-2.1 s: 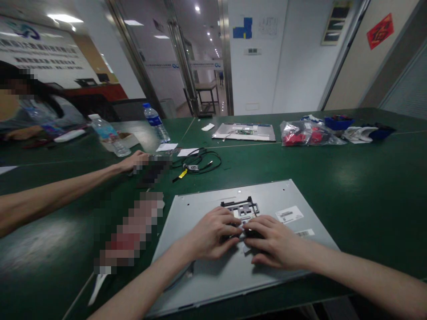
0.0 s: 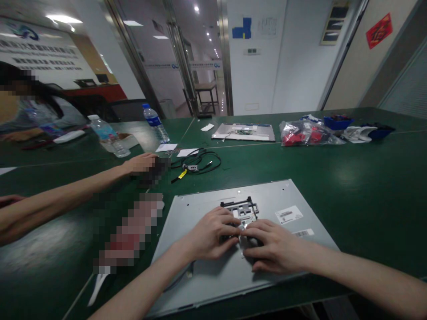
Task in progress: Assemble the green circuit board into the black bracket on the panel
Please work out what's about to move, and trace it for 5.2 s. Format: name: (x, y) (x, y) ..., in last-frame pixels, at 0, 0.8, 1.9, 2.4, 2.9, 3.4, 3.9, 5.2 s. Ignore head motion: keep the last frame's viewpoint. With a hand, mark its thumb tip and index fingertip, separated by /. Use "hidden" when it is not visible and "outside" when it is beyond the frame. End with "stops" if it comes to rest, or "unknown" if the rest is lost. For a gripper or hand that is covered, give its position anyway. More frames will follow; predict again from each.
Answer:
white flat ribbon cable: (248, 244) (247, 252) (248, 244) (247, 253) (248, 250) (246, 251) (248, 243) (247, 252)
right hand: (254, 272)/(245, 256) (252, 265)/(240, 243) (254, 273)/(245, 257) (253, 269)/(242, 248) (251, 261)/(245, 246) (253, 267)/(245, 251) (254, 270)/(243, 252) (254, 271)/(243, 250)

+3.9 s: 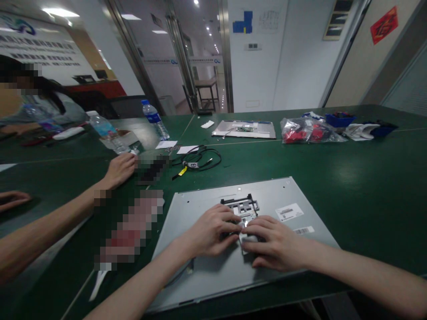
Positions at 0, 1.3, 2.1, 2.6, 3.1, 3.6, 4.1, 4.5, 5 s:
white flat ribbon cable: (248, 240) (246, 249) (246, 247) (247, 247) (248, 243) (246, 247) (247, 241) (246, 239) (247, 247)

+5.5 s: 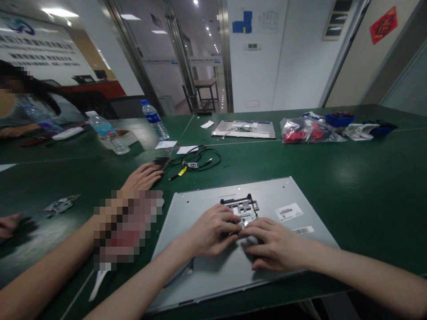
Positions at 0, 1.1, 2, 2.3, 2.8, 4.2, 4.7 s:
white flat ribbon cable: (248, 243) (248, 243) (246, 247) (246, 246) (246, 250) (244, 248) (246, 252)
right hand: (254, 270)/(245, 253) (254, 271)/(245, 256) (251, 262)/(243, 241) (251, 262)/(243, 242) (253, 268)/(241, 246) (254, 278)/(246, 261) (251, 268)/(241, 245)

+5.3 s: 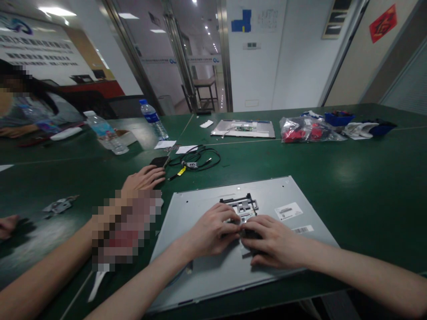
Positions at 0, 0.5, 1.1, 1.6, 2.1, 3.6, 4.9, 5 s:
white flat ribbon cable: (246, 250) (244, 250) (245, 251) (245, 247) (248, 241) (246, 247) stops
right hand: (251, 266)/(243, 244) (252, 276)/(245, 255) (251, 267)/(242, 244) (251, 265)/(242, 241) (253, 270)/(245, 254) (251, 263)/(242, 239) stops

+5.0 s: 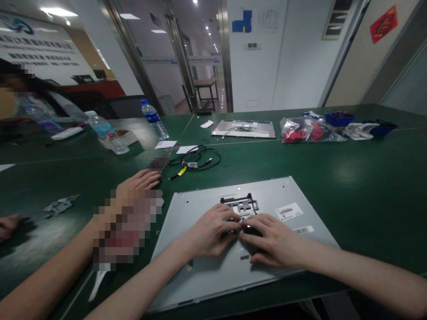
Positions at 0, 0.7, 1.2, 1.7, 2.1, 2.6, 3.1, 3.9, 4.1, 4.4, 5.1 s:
right hand: (251, 262)/(240, 237) (251, 264)/(242, 242) (253, 269)/(244, 252) (251, 260)/(244, 240) (251, 258)/(247, 242) (251, 263)/(241, 240) (251, 266)/(240, 242) (252, 265)/(242, 245) (250, 261)/(242, 241) (250, 262)/(243, 240) (255, 276)/(246, 260)

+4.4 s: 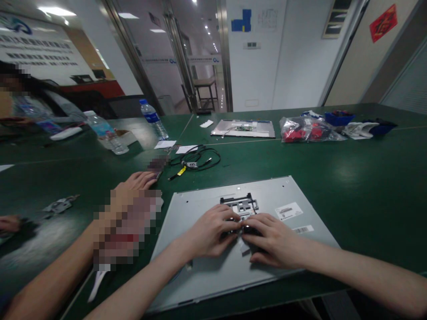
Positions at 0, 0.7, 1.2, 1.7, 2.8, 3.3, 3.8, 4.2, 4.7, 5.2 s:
right hand: (250, 262)/(243, 240) (254, 276)/(246, 259) (251, 263)/(241, 242) (252, 266)/(242, 242) (251, 264)/(240, 237) (250, 263)/(240, 239) (253, 271)/(244, 254) (251, 267)/(241, 246) (251, 265)/(241, 241) (254, 274)/(244, 258)

